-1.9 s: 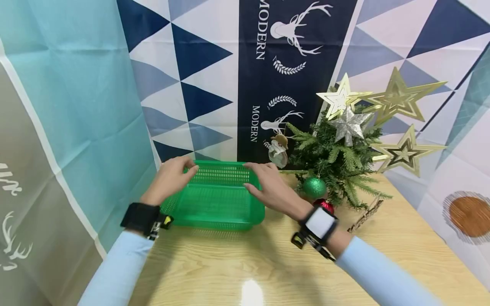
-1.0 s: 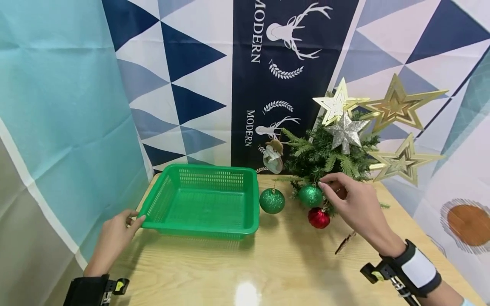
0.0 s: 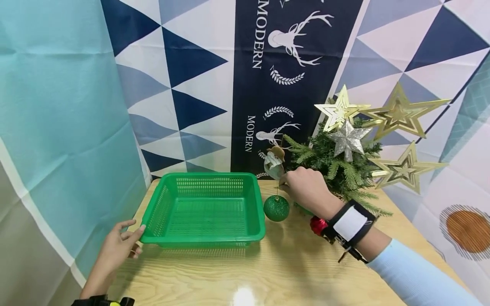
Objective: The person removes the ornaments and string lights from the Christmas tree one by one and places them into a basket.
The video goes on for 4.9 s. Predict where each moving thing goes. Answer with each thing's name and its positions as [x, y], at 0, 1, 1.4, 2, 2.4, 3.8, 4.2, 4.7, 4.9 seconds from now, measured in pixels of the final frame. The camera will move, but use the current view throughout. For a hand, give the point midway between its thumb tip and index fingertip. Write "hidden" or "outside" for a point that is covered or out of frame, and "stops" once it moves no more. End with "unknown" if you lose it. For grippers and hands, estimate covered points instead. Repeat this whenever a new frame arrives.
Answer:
green glitter ball ornament: [276, 208] [276, 197] [271, 204] [259, 207] [267, 205] [250, 211] [250, 213] [245, 214] [243, 215]
right hand: [289, 187] [284, 174] [288, 181] [281, 179] [279, 178] [267, 184] [264, 185] [260, 187] [257, 187]

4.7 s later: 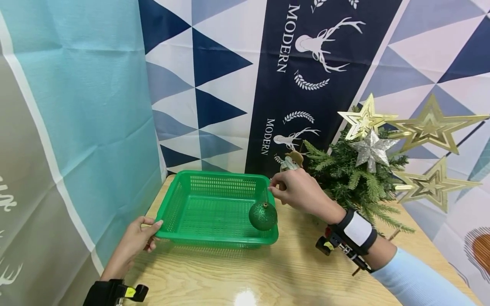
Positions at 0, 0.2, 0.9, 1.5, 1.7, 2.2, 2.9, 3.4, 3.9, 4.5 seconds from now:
green glitter ball ornament: [263, 216] [260, 217] [253, 217] [248, 218] [243, 219] [241, 219] [234, 221] [224, 223] [216, 223] [211, 223]
right hand: [278, 190] [276, 190] [266, 191] [259, 194] [256, 193] [252, 193] [244, 196] [235, 198] [228, 198] [222, 200]

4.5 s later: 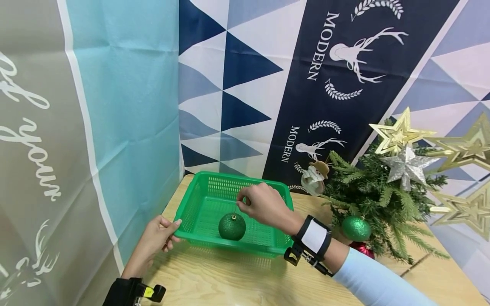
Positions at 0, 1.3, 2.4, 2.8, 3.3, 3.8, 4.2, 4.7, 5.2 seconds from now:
green glitter ball ornament: [232, 227] [210, 227] [204, 230] stops
right hand: [245, 204] [218, 215] [210, 219] [207, 220] [212, 223] [277, 189] [340, 146] [341, 153] [350, 152]

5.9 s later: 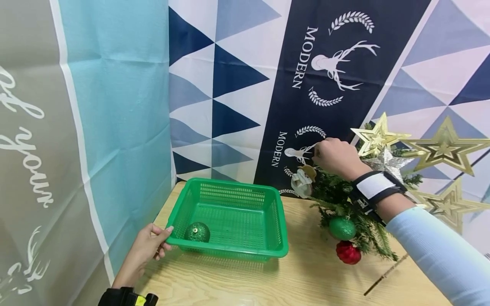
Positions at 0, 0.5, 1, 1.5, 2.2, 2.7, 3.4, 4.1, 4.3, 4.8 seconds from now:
flat snowman ornament with brown hat: [303, 181] [306, 172] [302, 179] [296, 185] [289, 189] [287, 193] [283, 197] [275, 203] [272, 207] [270, 210]
right hand: [327, 161] [326, 147] [320, 150] [311, 157] [306, 163] [304, 167] [297, 169] [289, 176] [286, 179] [282, 184]

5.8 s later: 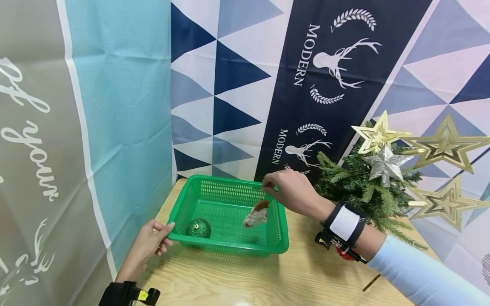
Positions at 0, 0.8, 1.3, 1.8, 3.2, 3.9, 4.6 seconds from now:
flat snowman ornament with brown hat: [257, 214] [250, 221] [244, 229] [241, 230] [223, 233] stops
right hand: [271, 190] [263, 198] [256, 206] [249, 210] [232, 215] [273, 213] [359, 203]

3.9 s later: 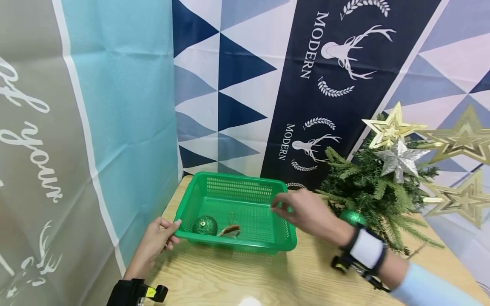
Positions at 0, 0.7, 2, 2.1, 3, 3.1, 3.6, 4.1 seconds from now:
green glitter ball ornament: [352, 218] [352, 218] [363, 214] [366, 214] [383, 212] [380, 212] [370, 215] [365, 221]
right hand: [281, 211] [371, 201] [399, 195] [397, 193] [399, 188] [397, 188] [393, 193] [388, 198]

